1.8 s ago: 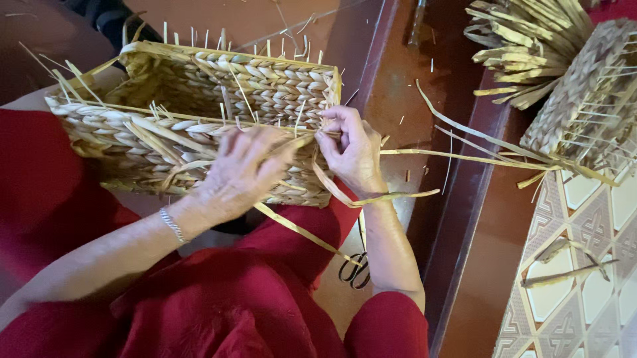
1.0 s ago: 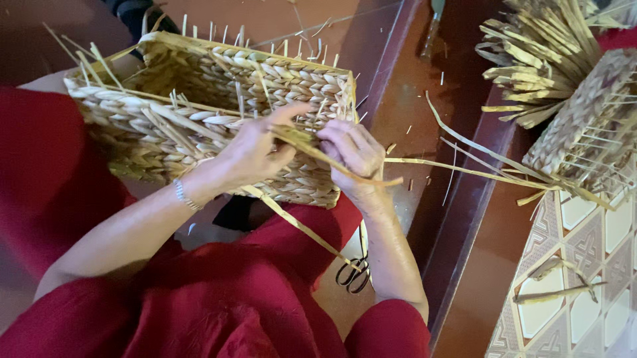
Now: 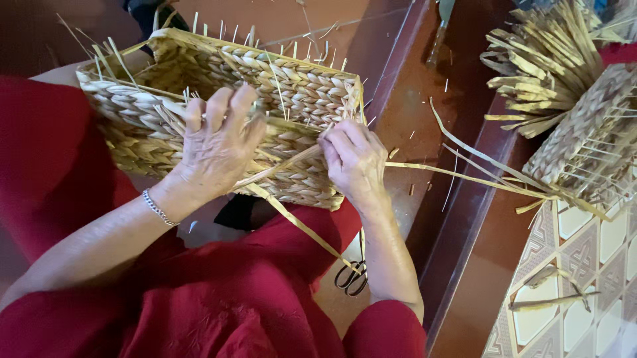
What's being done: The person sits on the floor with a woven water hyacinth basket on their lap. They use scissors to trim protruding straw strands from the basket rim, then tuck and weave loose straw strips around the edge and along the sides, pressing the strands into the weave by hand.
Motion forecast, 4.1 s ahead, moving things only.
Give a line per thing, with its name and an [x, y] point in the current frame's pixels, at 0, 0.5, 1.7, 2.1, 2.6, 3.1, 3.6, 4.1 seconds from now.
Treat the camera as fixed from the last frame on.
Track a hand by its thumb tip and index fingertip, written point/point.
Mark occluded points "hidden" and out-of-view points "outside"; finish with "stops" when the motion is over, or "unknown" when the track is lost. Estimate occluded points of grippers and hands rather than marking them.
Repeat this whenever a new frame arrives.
woven water hyacinth basket: [224, 119] [221, 118] [233, 118] [234, 118] [227, 124] [239, 132] [245, 132] [255, 137]
long pale straw strip: hidden hidden hidden hidden [462, 322] [462, 322] [462, 322] [421, 314]
left hand: [257, 136]/[260, 114] [262, 150]/[262, 143] [197, 127]/[174, 123] [198, 127]/[163, 105] [163, 147]/[138, 126] [169, 158]/[163, 158] [165, 163]/[158, 162] [183, 170]/[176, 169]
right hand: [323, 141]/[327, 139] [329, 129]/[335, 132] [334, 120]/[349, 98] [338, 125]/[351, 108] [379, 176]/[384, 171] [364, 180]/[372, 168] [370, 209]/[376, 206] [352, 247]/[355, 248]

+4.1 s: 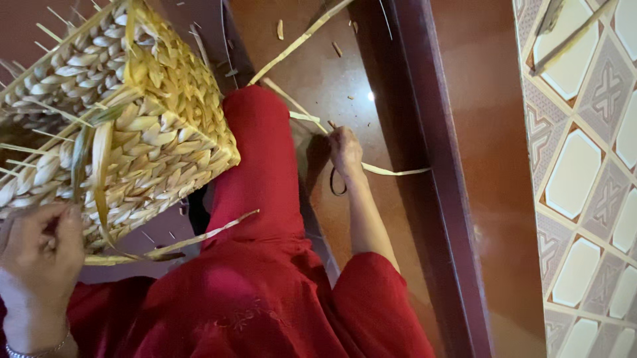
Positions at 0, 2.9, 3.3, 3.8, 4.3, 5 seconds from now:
woven water hyacinth basket: [114, 129] [21, 145] [21, 145] [14, 142] [21, 143] [11, 141]
long pale straw strip: [358, 164] outside outside hidden hidden outside
left hand: [71, 219]/[65, 224] [192, 269]/[178, 265] [104, 152]/[69, 136] [70, 79]/[43, 72] [96, 81]/[83, 67] outside
right hand: [333, 135]/[335, 134] [161, 178]/[113, 184] [108, 101]/[89, 82] [109, 62]/[93, 55] [97, 44]/[83, 39] [80, 69]/[41, 53]

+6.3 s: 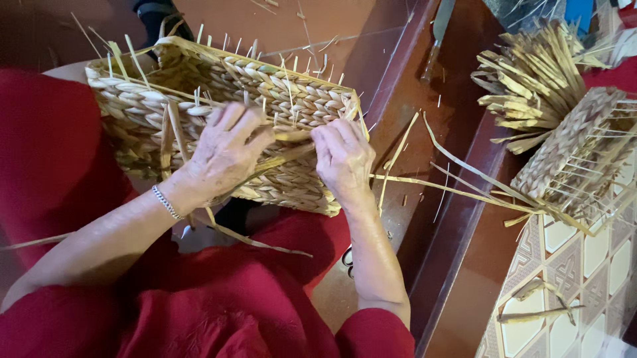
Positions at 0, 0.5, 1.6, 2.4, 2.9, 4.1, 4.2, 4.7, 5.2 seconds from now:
long pale straw strip: [70, 236] [90, 230] [150, 141] [146, 156] [141, 148] [123, 158] [125, 160] [121, 149] [119, 145]
left hand: [259, 146]/[266, 136] [260, 162]/[256, 140] [286, 122]/[288, 105] [295, 141]/[293, 109] [293, 155]/[289, 149] [256, 151]/[272, 124] [256, 158]/[272, 130] [251, 160]/[246, 139] [245, 158]/[249, 140]
right hand: [314, 132]/[317, 131] [312, 128]/[312, 120] [316, 135]/[318, 120] [314, 131]/[313, 119] [308, 128]/[312, 119] [300, 128]/[301, 126] [302, 123]/[304, 123] [299, 121]/[297, 110] [293, 144]/[282, 123]

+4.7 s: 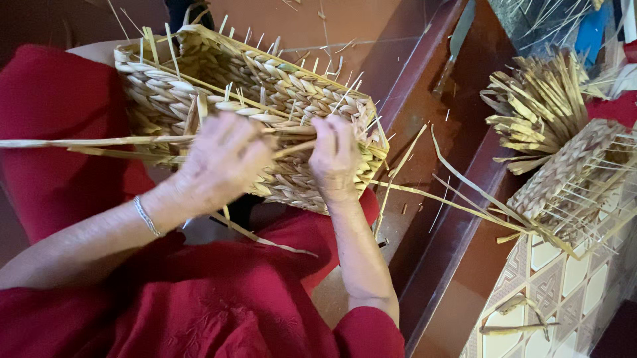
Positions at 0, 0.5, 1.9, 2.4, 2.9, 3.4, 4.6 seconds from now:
long pale straw strip: [144, 140] [143, 136] [108, 153] [114, 159] [104, 157] [202, 40] [187, 9]
left hand: [271, 162]/[269, 142] [265, 160]/[271, 142] [269, 115]/[286, 93] [260, 149]/[258, 145] [249, 168]/[259, 144] [265, 170]/[276, 154] [252, 103]/[263, 96]
right hand: [320, 127]/[321, 117] [312, 151]/[306, 130] [305, 134]/[304, 123] [305, 122]/[307, 126] [298, 125]/[288, 113] [298, 130]/[294, 120] [292, 118]/[296, 114]

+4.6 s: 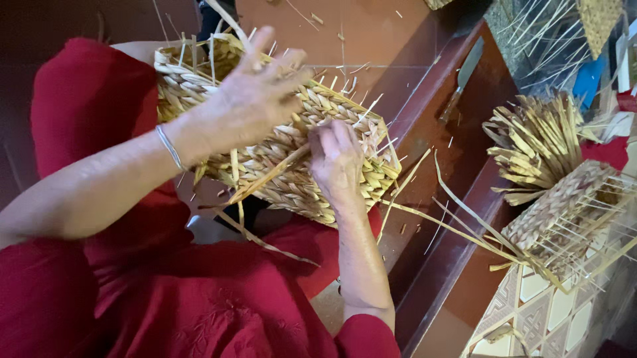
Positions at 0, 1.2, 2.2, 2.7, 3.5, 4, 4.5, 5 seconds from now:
long pale straw strip: [231, 25] [138, 91] [145, 111] [123, 104] [169, 131] [174, 142] [171, 130] [171, 130]
left hand: [277, 116]/[289, 110] [240, 165]/[258, 139] [280, 155]/[297, 138] [281, 112]/[292, 113] [288, 136]/[299, 138] [290, 141]/[297, 144] [268, 110]/[275, 108] [225, 89]/[230, 78]
right hand: [312, 133]/[316, 131] [315, 152]/[305, 127] [310, 159]/[308, 135] [295, 167]/[299, 132] [293, 159]/[302, 137] [304, 164]/[306, 142] [298, 149]/[321, 125] [339, 157]/[353, 140]

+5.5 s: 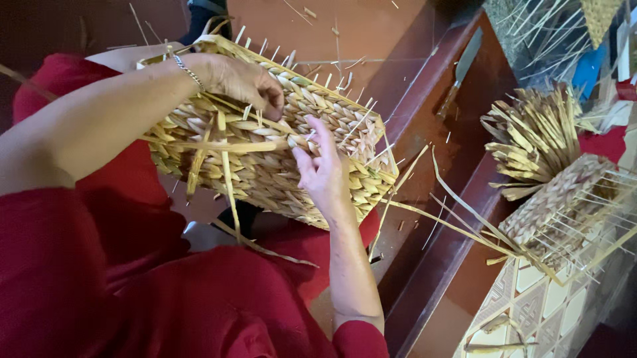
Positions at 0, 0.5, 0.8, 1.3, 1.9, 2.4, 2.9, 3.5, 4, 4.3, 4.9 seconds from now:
woven water hyacinth basket: [269, 131] [270, 134] [273, 137] [273, 136] [274, 134] [279, 137] [290, 138] [295, 148] stops
long pale straw strip: [164, 142] [224, 105] [222, 108] [245, 119] [254, 119] [270, 122] [121, 109] [168, 142] [153, 166] [204, 104] [232, 96]
left hand: [275, 122]/[276, 118] [254, 112]/[245, 115] [247, 115]/[249, 111] [235, 121]/[243, 115] [240, 124]/[244, 114] [255, 125]/[255, 116] [275, 119]/[279, 111] [260, 148]/[268, 140] [229, 147]/[226, 133] [273, 241]/[292, 223] [290, 141]/[297, 132]
right hand: [297, 150]/[313, 117] [294, 140]/[311, 127] [294, 148]/[309, 129] [296, 146]/[311, 125] [298, 143]/[313, 122] [308, 140]/[322, 122] [320, 145]/[331, 128] [325, 152]/[341, 136] [312, 154]/[309, 137] [318, 147]/[320, 134] [320, 147]/[320, 133]

